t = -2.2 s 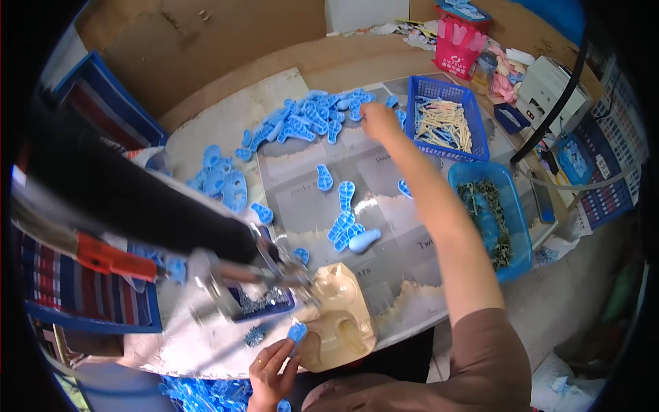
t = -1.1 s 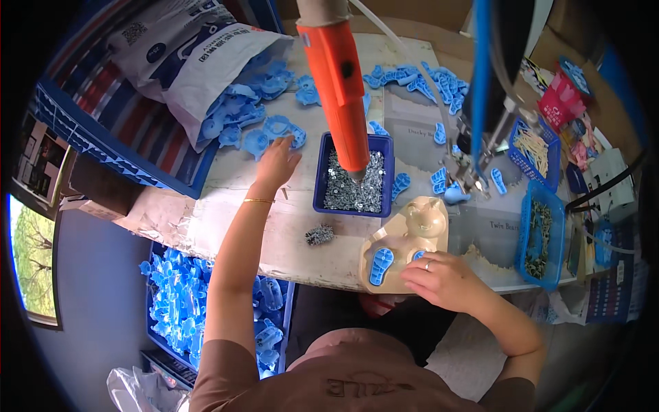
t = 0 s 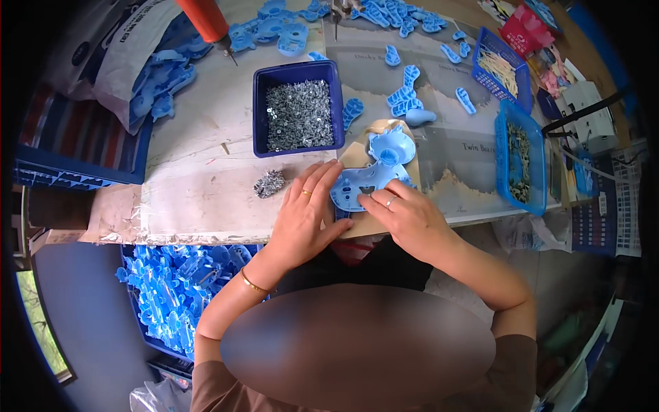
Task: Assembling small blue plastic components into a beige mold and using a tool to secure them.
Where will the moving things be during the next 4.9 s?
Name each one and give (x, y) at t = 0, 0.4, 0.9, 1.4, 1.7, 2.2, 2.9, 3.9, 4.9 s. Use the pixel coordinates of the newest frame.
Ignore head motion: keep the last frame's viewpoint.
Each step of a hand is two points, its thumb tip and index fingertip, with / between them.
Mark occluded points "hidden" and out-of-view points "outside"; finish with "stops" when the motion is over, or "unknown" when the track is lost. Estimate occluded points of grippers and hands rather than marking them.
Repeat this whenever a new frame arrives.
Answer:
thin blue plastic lever: hidden hidden hidden hidden hidden hidden hidden (401, 181) (402, 200)
left hand: (345, 224)/(340, 165) (343, 223)/(341, 167) (337, 224)/(342, 170) (329, 225)/(336, 170) (330, 229)/(336, 178) (360, 233)/(374, 209) (371, 225)/(385, 207) (388, 184)/(394, 181) (395, 205)/(401, 196)
right hand: (385, 214)/(365, 197) (379, 215)/(363, 196) (369, 219)/(356, 200) (367, 217)/(361, 207) (477, 78)/(474, 76) (495, 84)/(494, 81) (495, 79)/(493, 75) (520, 174)/(519, 166) (518, 155)/(515, 152)

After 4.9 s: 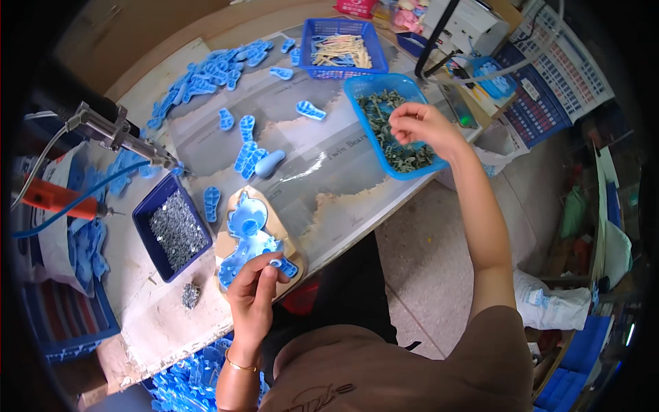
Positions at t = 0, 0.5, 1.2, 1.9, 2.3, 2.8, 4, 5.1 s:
blue cat-shaped toy body shell: (250, 242) (250, 242) (250, 242) (255, 254) (254, 253) (243, 263) (243, 263) (252, 268)
thin blue plastic lever: (271, 265) (281, 255) (254, 262) (254, 261) (253, 258) (242, 267) stops
small dark metal spring piece: (392, 130) (291, 243) (275, 252) (274, 253) (271, 249) (258, 251) stops
orange electric screwdriver: (57, 199) (57, 199) (57, 199) (57, 199) (57, 199) (73, 230) (131, 222) (172, 221)
left hand: (273, 269)/(278, 255) (293, 253)/(279, 246) (270, 274)/(248, 250) (250, 273)/(241, 270) (249, 271)/(242, 271) (186, 261)/(183, 263) (236, 260)/(225, 259) (258, 279)/(226, 253)
right hand: (391, 125)/(388, 122) (301, 237)/(291, 237) (278, 251)/(271, 244) (274, 248)/(269, 243) (268, 243)/(260, 237) (65, 232)/(53, 209) (139, 259)/(132, 241) (179, 267)/(171, 249)

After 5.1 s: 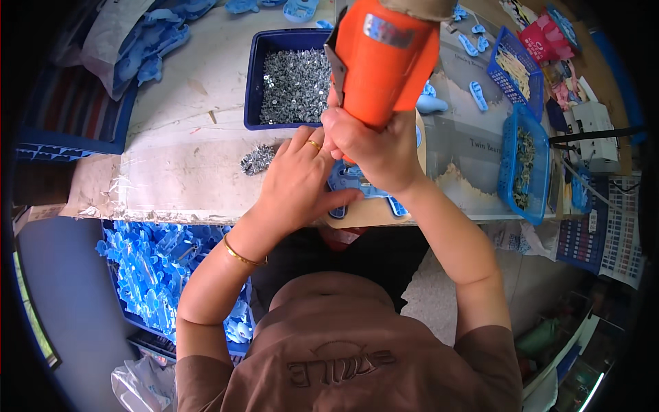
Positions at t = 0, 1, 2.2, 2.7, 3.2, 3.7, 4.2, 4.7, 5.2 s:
blue plastic toy leg: (397, 206) (397, 206) (397, 206) (397, 206) (397, 206) (411, 234) hidden hidden hidden
blue cat-shaped toy body shell: (359, 180) (385, 164) (393, 154) (382, 151) (371, 163) (396, 182) hidden hidden hidden
beige plastic mold: (371, 196) (371, 196) (371, 196) (371, 196) (371, 196) (371, 196) (371, 196) (371, 196) (392, 159)
black auto-feed screwdriver: hidden (484, 45) (496, 94) (472, 101) (519, 76) outside outside stops
blue plastic toy leg: hidden hidden hidden hidden hidden hidden hidden (416, 14) (436, 119)
left hand: (348, 194)/(340, 146) (372, 206)/(380, 183) (389, 176)/(389, 169) (377, 172)/(380, 161) (270, 158)/(266, 156) (373, 224)/(371, 207) (114, 284)/(113, 288) (158, 238)/(162, 230) (401, 199)/(422, 151)

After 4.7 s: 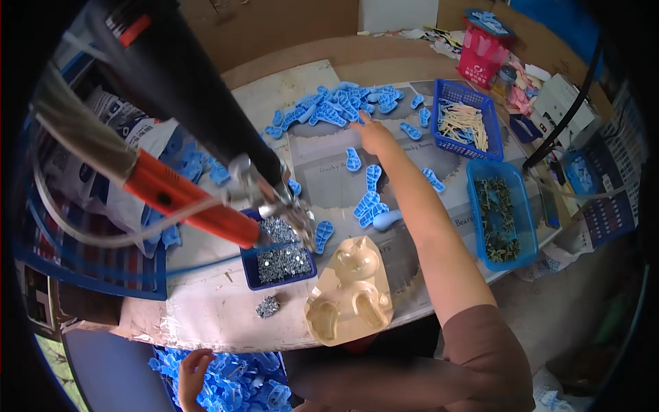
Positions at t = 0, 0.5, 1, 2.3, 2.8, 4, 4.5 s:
blue plastic toy leg: (360, 116) (388, 233) (335, 292) (332, 318) (332, 318) (332, 318) hidden
blue plastic toy leg: (417, 101) (417, 101) (407, 96) (370, 308) (372, 307) hidden hidden
blue cat-shaped toy body shell: (261, 162) (261, 162) (261, 162) (261, 162) (265, 160) (350, 286) (357, 278)
left hand: (207, 360)/(210, 354) (371, 313)/(373, 274) (337, 300)/(339, 278) (271, 295)/(271, 286) (271, 184)/(269, 174) (330, 327)/(321, 291) (340, 325)/(339, 290)
right hand: (362, 135)/(355, 126) (393, 234)/(391, 220) (413, 105)/(409, 99) (385, 318)/(376, 312) (384, 303)/(377, 299) (361, 316)/(344, 311) (362, 310)/(346, 305)

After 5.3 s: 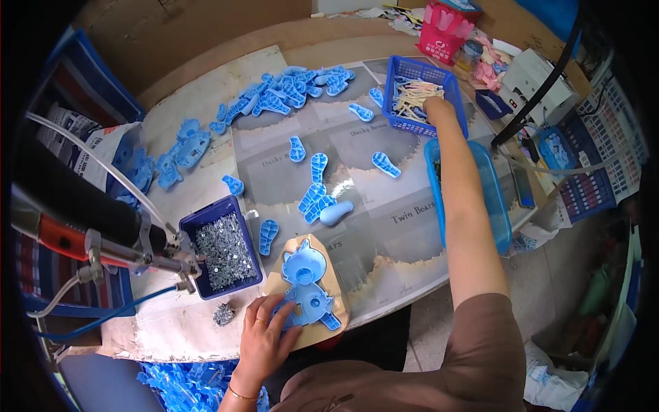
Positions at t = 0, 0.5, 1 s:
thin blue plastic lever: hidden (362, 129) (326, 303)
left hand: (297, 330)/(292, 306) (302, 321)/(294, 290) (318, 317)/(323, 302)
right hand: (430, 114)/(428, 110) (383, 141)/(374, 134) (449, 207)/(447, 198)

